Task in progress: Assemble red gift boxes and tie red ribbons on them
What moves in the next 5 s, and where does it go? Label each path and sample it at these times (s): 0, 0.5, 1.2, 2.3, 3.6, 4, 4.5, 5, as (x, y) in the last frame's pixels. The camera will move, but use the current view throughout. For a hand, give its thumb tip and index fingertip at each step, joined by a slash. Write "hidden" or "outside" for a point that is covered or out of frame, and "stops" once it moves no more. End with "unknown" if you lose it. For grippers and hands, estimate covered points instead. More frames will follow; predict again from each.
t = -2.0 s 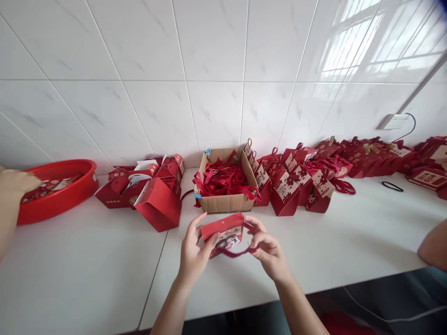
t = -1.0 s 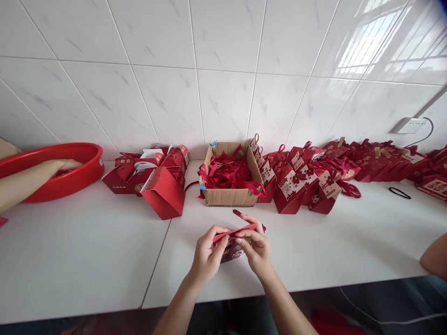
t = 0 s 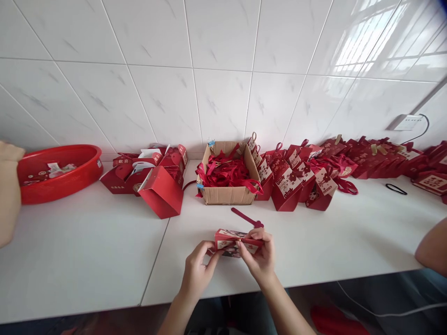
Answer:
red gift box with cartoon picture: (235, 244) (235, 243) (229, 249) (223, 250) (219, 249) (218, 248) (219, 249) (222, 257)
dark red handle strap: (222, 248) (209, 246) (213, 267) (210, 268) (213, 271) (214, 262) (214, 253) (219, 240)
left hand: (219, 249)/(219, 248) (191, 257)/(191, 250) (213, 257)/(228, 245) (220, 266)/(225, 252) (219, 268)/(222, 266) (218, 264)/(211, 254) (217, 254)/(212, 242) (218, 247)/(216, 244)
right hand: (242, 242)/(252, 240) (240, 247)/(248, 243) (234, 267)/(238, 270) (230, 264)/(235, 265) (226, 271)/(219, 250) (226, 267)/(222, 258) (225, 256)/(222, 254) (225, 251)/(227, 244)

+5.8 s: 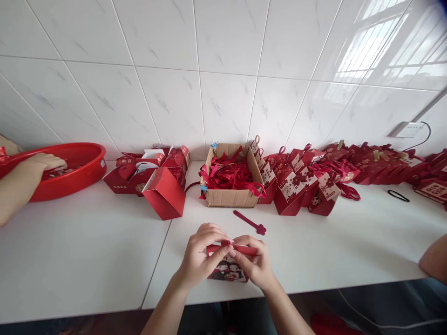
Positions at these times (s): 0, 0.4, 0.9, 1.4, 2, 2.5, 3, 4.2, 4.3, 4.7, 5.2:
red gift box with cartoon picture: (230, 264) (237, 268) (349, 255) (346, 196) stops
dark red handle strap: (227, 245) (237, 247) (378, 238) (354, 180) (348, 179) stops
plain red gift box: (165, 194) (165, 194) (165, 194) (165, 194) (165, 194) (164, 199) (227, 235) (232, 243) (233, 243) (235, 240) (235, 228)
left hand: (231, 246)/(233, 246) (237, 246)/(244, 246) (200, 256)/(197, 245) (190, 259)/(184, 250) (179, 226)/(145, 218) (158, 195)/(127, 191) (214, 228)/(198, 210) (228, 230)/(228, 234) (229, 229)/(229, 236) (229, 227)/(217, 233) (230, 215)/(218, 221)
right hand: (231, 251)/(231, 248) (236, 252)/(237, 250) (362, 244)/(372, 247) (344, 198)/(353, 197) (342, 215)/(366, 220) (334, 252)/(355, 251) (256, 233)/(266, 210) (251, 232)/(250, 231) (249, 233)/(249, 232) (245, 233)/(256, 238) (243, 222)/(251, 222)

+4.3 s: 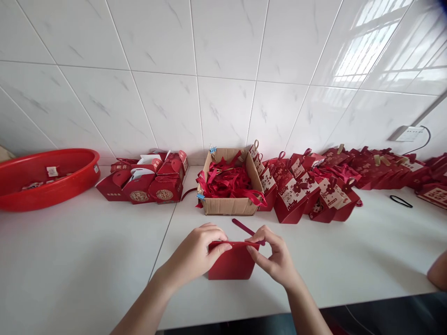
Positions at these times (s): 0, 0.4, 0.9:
plain red gift box: (232, 261) (234, 259) (235, 248)
left hand: (227, 243)/(228, 251) (227, 242)/(214, 249) (229, 228)/(216, 234)
right hand: (249, 248)/(249, 247) (244, 248)/(256, 254) (242, 235)/(251, 236)

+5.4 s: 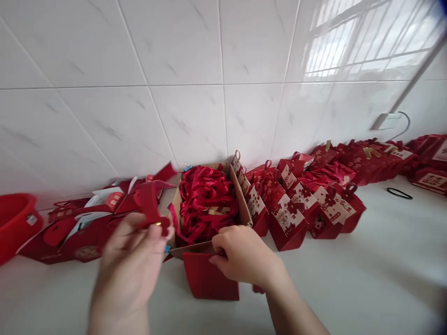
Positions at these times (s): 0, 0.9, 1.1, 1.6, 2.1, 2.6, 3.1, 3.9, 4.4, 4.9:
plain red gift box: (212, 275) (210, 290) stops
red handle strap with gold stud: (152, 197) (195, 230) (214, 250) (226, 268) (245, 288) (233, 243) (223, 268) (195, 268) (185, 253) (188, 233)
left hand: (162, 227)/(151, 222) (186, 258)/(183, 255) (193, 276)/(189, 272) (212, 291)/(203, 296) (213, 294)/(208, 294) (206, 242)/(200, 242) (205, 247)/(208, 231) (194, 239)/(200, 237) (196, 237)/(204, 236) (194, 235)/(201, 235)
right hand: (217, 263)/(224, 264) (208, 258)/(207, 256) (204, 282)/(198, 278) (213, 283)/(205, 285) (209, 286)/(213, 281) (209, 243)/(209, 246) (214, 233)/(215, 238) (206, 247)/(204, 252) (208, 248)/(201, 250) (216, 246)/(212, 243)

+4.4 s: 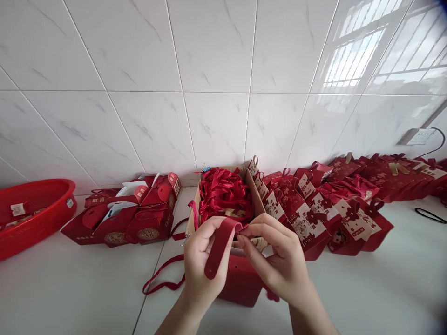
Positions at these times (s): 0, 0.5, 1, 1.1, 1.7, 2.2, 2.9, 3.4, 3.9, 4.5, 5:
plain red gift box: (242, 282) (242, 282) (242, 282) (242, 282) (242, 282) (238, 279) (230, 276) (232, 280) (233, 281) (227, 265) (235, 265)
red handle strap with gold stud: (223, 242) (225, 225) (232, 220) (233, 218) (233, 219) (283, 217) (252, 287) (255, 282) (258, 280) (242, 245) (243, 246)
left hand: (232, 229)/(239, 229) (231, 226)/(234, 228) (227, 226)/(229, 241) (227, 228)/(230, 244) (232, 233)/(243, 231) (225, 271)/(236, 256) (225, 271)/(230, 256) (227, 267)/(228, 269) (229, 259)/(230, 272) (219, 222)/(217, 224) (228, 241)/(230, 243)
right hand: (243, 240)/(239, 241) (251, 240)/(249, 235) (243, 247)/(232, 234) (248, 241)/(235, 236) (248, 235)/(239, 229) (296, 220)/(298, 221) (246, 294)/(246, 301) (256, 278)/(257, 295) (257, 275)/(262, 289) (245, 247)/(241, 250) (247, 255)/(246, 257)

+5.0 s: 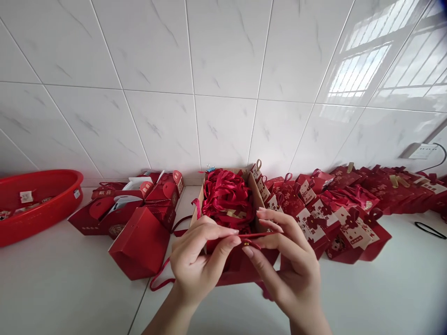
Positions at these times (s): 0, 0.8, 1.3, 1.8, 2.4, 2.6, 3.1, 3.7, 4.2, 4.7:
plain red gift box: (241, 256) (288, 236) (287, 233) (251, 253) (254, 250) (253, 247) (252, 249) (250, 251) (234, 237) (240, 242)
red handle strap with gold stud: (248, 241) (261, 239) (239, 240) (214, 290) (226, 290) (227, 287) (225, 293) (229, 309) (233, 302) (234, 304)
left hand: (234, 235)/(236, 237) (260, 253)/(250, 248) (225, 239)/(224, 245) (205, 270)/(213, 266) (229, 266)/(248, 260) (235, 269)/(251, 258) (235, 276)/(249, 274) (244, 288)/(247, 287) (231, 266)/(248, 276) (234, 273)/(251, 276)
right hand: (251, 250)/(250, 251) (290, 238)/(315, 243) (280, 237)/(309, 239) (252, 281)/(262, 274) (254, 279)/(265, 271) (255, 277)/(266, 271) (258, 280)/(269, 271) (264, 290)/(274, 278) (259, 270)/(249, 257) (267, 264)/(254, 282)

